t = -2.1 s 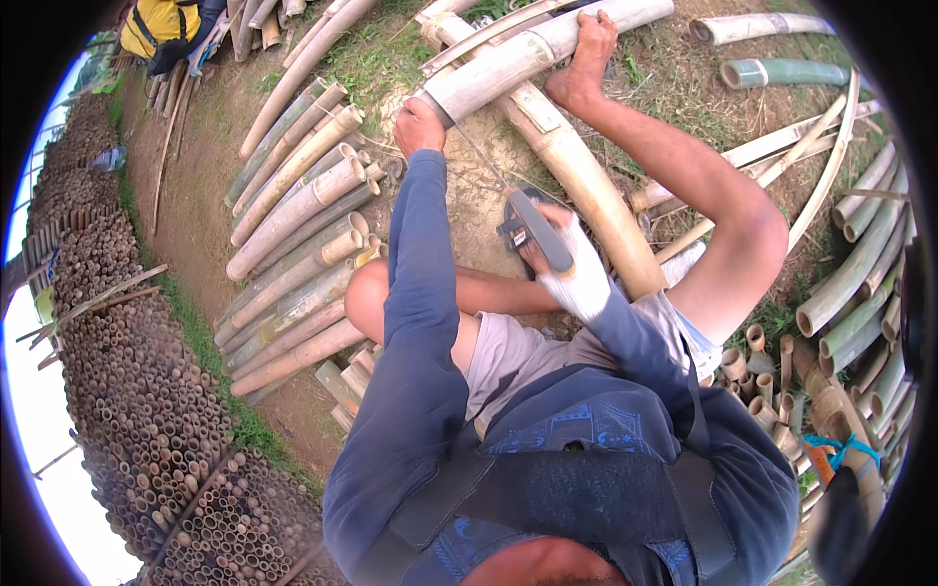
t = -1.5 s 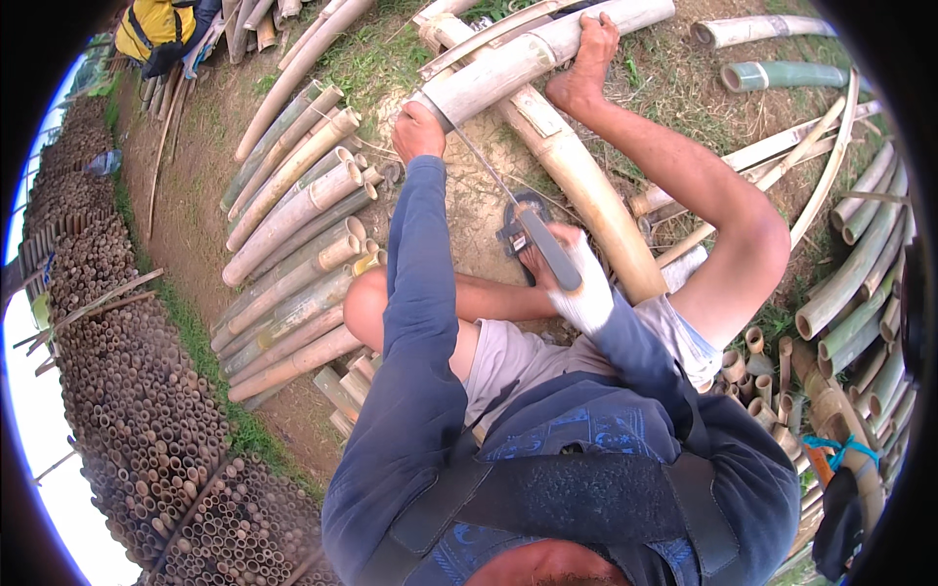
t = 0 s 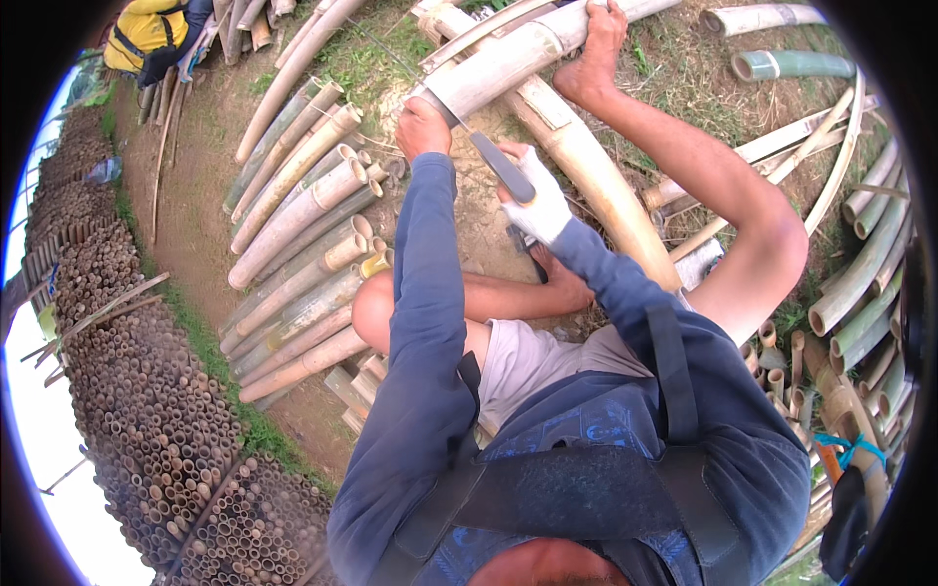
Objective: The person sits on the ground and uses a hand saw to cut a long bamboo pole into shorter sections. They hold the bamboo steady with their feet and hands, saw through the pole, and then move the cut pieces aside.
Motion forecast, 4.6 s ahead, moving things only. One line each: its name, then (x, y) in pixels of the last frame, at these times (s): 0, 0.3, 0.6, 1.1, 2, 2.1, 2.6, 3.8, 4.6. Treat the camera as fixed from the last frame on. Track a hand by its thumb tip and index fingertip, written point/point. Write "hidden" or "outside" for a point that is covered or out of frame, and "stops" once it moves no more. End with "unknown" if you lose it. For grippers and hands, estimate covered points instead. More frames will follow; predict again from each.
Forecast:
hand saw with black and yellow handle: (460, 125) (518, 191) (468, 134) (521, 202) (499, 168) (526, 203) (463, 133) (464, 147) (514, 161)
short bamboo end offcut: (427, 107) (428, 106) (426, 105) (427, 106) (427, 108) (428, 107) (424, 110) (412, 109) (484, 138)
left hand: (407, 98)/(420, 111) (408, 96)/(419, 109) (407, 98)/(420, 111) (409, 101)/(422, 114) (407, 97)/(421, 111) (406, 97)/(421, 112) (403, 100)/(420, 117) (377, 100)/(409, 103) (463, 123)/(478, 119)
right hand: (514, 209)/(513, 169) (555, 263)/(556, 225) (514, 214)/(515, 174) (558, 263)/(557, 224) (541, 239)/(543, 204) (562, 274)/(567, 241) (510, 212)/(511, 175) (505, 216)/(504, 179) (549, 233)/(553, 189)

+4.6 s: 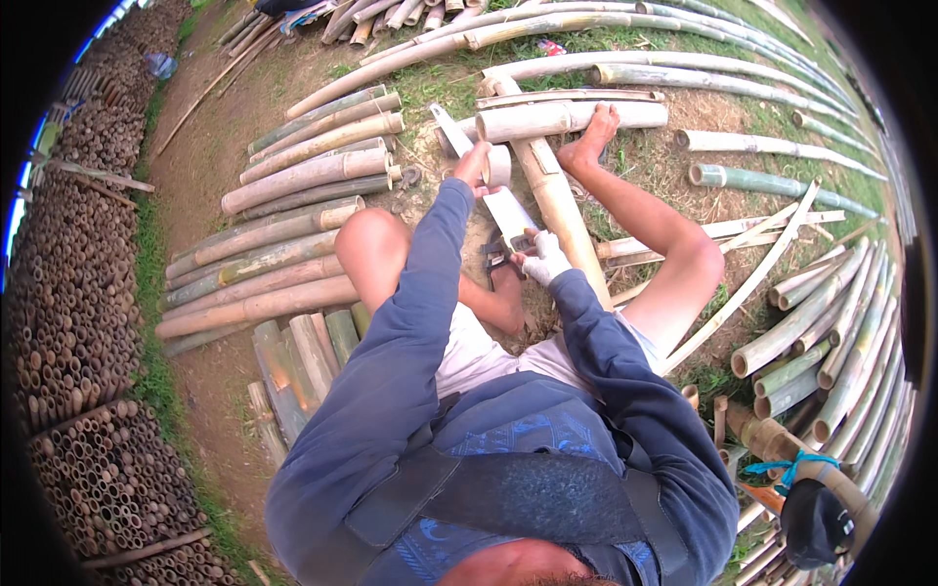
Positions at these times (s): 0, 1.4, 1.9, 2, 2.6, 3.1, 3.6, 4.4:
thick pale bamboo section: (572, 117) (592, 117) (619, 118) (619, 117) (564, 116) (328, 186) (284, 206) hidden
short bamboo end offcut: (497, 164) (710, 488) hidden hidden hidden hidden hidden hidden
left hand: (490, 144)/(497, 153) (531, 102)/(527, 75) (549, 138)/(553, 95) (553, 139)/(554, 99) (516, 176)/(486, 142) (353, 181)/(341, 206) (315, 186)/(293, 205) (435, 100)/(427, 88)
right hand: (515, 257)/(527, 228) (711, 482)/(703, 489) (640, 406)/(654, 413) (627, 402)/(642, 407) (650, 399)/(657, 401) (672, 358)/(678, 357) (666, 370)/(674, 366) (653, 355)/(668, 358)

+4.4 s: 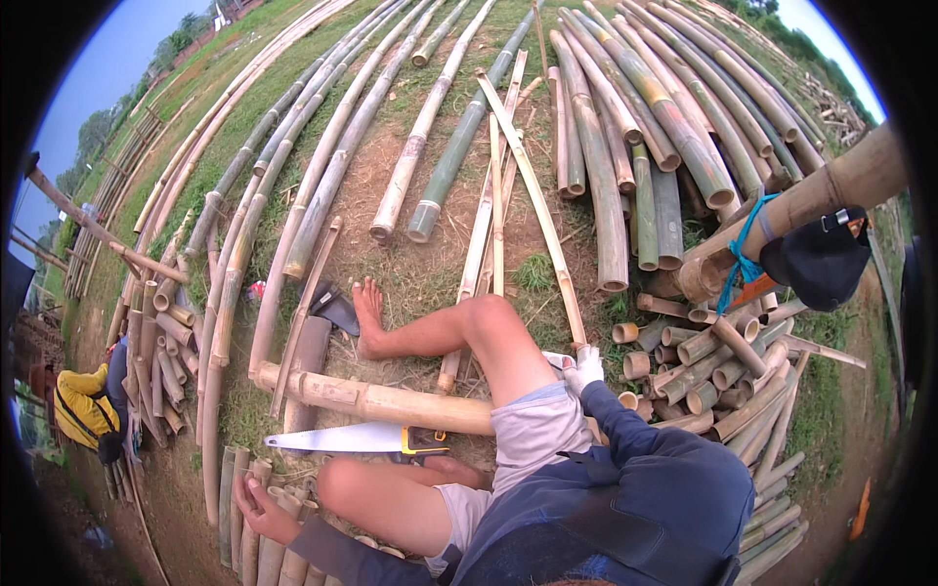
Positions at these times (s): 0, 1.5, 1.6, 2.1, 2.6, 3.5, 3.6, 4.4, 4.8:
long pale bamboo pole: (604, 125) (595, 76) (594, 75) (600, 92) (620, 162) (572, 254) (565, 265) (406, 387) (318, 405)
left hand: (252, 481)/(241, 474) (297, 520)/(297, 519) (297, 522)/(298, 521) (290, 513)/(288, 510) (332, 453)/(320, 440) (537, 401)/(504, 361) (506, 435)/(471, 391) outside (329, 583)/(302, 576)
right hand: (565, 360)/(575, 344) (620, 124)/(627, 116) (612, 129)/(621, 119) (600, 149)/(619, 145) (617, 265)/(610, 268) (582, 373)/(566, 351) (584, 306)/(555, 300) (371, 432)/(359, 428) (310, 393)/(312, 393)

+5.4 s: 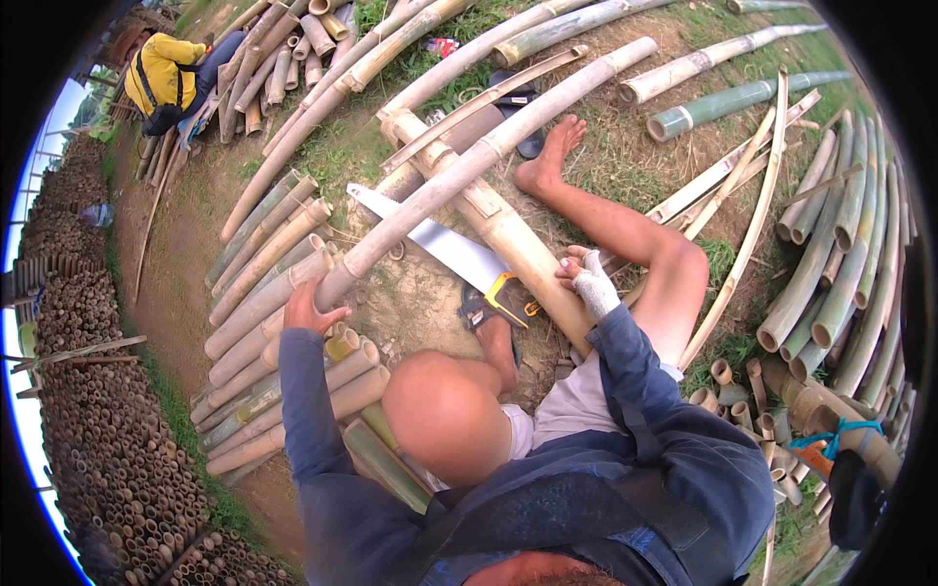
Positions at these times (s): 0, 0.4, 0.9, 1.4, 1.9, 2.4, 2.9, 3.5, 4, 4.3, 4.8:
long pale bamboo pole: (469, 166) (471, 145) (439, 164) (439, 164) (439, 164) (439, 164) (439, 164) (439, 164) (418, 191) (412, 202) (410, 206)
thin split bamboo measuring strip: (476, 104) (476, 104) (485, 89) (540, 63) (558, 58) (569, 66) (554, 72) (561, 79) (560, 92) (547, 93) (550, 91)
left hand: (347, 313)/(321, 274) (403, 205)/(377, 179) (434, 141)/(407, 133) (504, 88)/(492, 83) (527, 85)/(522, 68) (548, 90)/(528, 83) (538, 98)/(516, 93) (528, 120)/(513, 100) (498, 151)/(485, 125) stops
right hand: (558, 257)/(566, 245) (527, 274)/(547, 247) (525, 272)/(546, 247) (526, 273)/(546, 247) (526, 273)/(547, 249) (526, 273)/(548, 248) (526, 273)/(547, 247) (525, 268)/(547, 242) stops

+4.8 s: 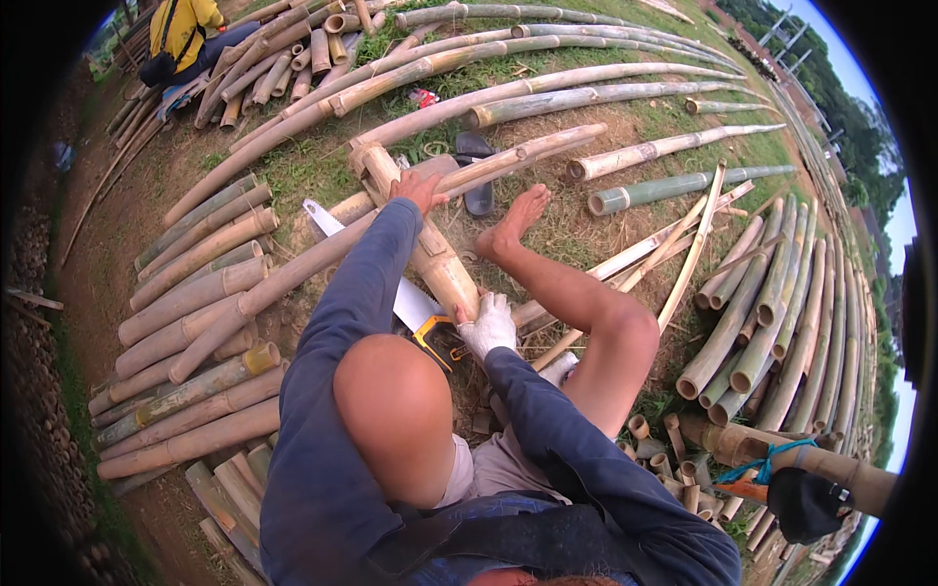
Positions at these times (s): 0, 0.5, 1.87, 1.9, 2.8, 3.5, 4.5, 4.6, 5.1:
hand saw with black and yellow handle: (409, 302) (409, 302) (482, 351) (491, 352) (442, 254) (416, 222) (396, 230) (408, 244) (402, 224)
long pale bamboo pole: (359, 234) (358, 232) (348, 241) (348, 241) (358, 230) (326, 246) (336, 245) stops
thin split bamboo measuring strip: (510, 158) (502, 165) (477, 164) stops
left hand: (447, 200)/(439, 174) (452, 201)/(441, 179) (334, 190)/(330, 186) (337, 191)/(333, 187) (397, 208)/(366, 219) (400, 205)/(364, 227) (382, 215)/(355, 234) (377, 212)/(351, 235) (372, 209)/(349, 228)
right hand: (460, 310)/(484, 289) (463, 310)/(488, 291) (565, 421)/(566, 394) (583, 423)/(584, 398) (472, 319)/(478, 303) (457, 278)/(464, 260) (428, 281)/(430, 255) (448, 306)/(451, 277) (432, 282)/(434, 255)

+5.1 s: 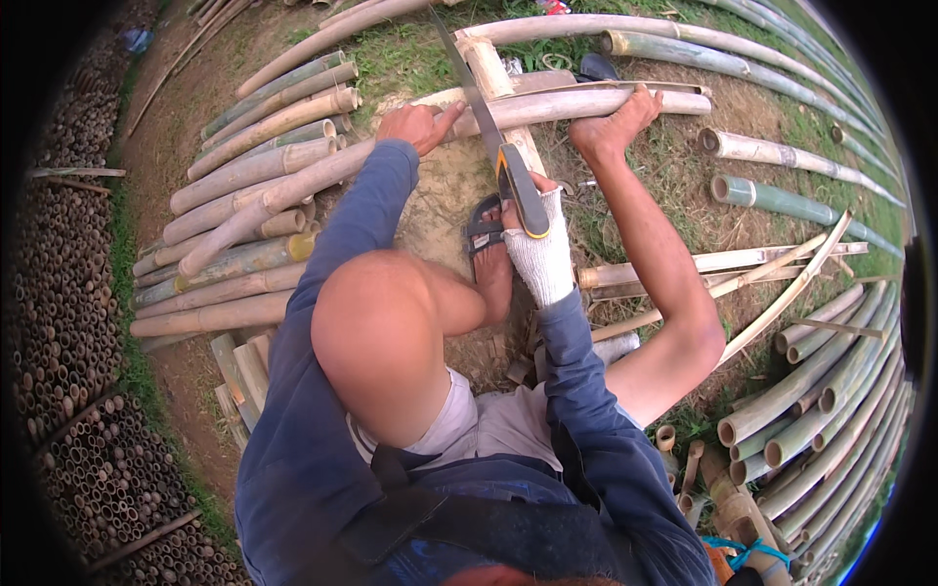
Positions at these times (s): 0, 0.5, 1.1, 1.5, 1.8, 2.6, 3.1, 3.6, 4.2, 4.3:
hand saw with black and yellow handle: (491, 135) (486, 122) (490, 140) (529, 245) (473, 96) (517, 223) (497, 156) (478, 105) (484, 123) (500, 175)
right hand: (512, 211)/(523, 180) (503, 191)/(511, 165) (508, 209)/(518, 177) (553, 350)/(567, 319) (498, 140)/(506, 120) (543, 324)/(554, 295) (517, 241)/(525, 209) (502, 161)/(510, 135) (509, 199)/(517, 166) (527, 263)/(536, 228)

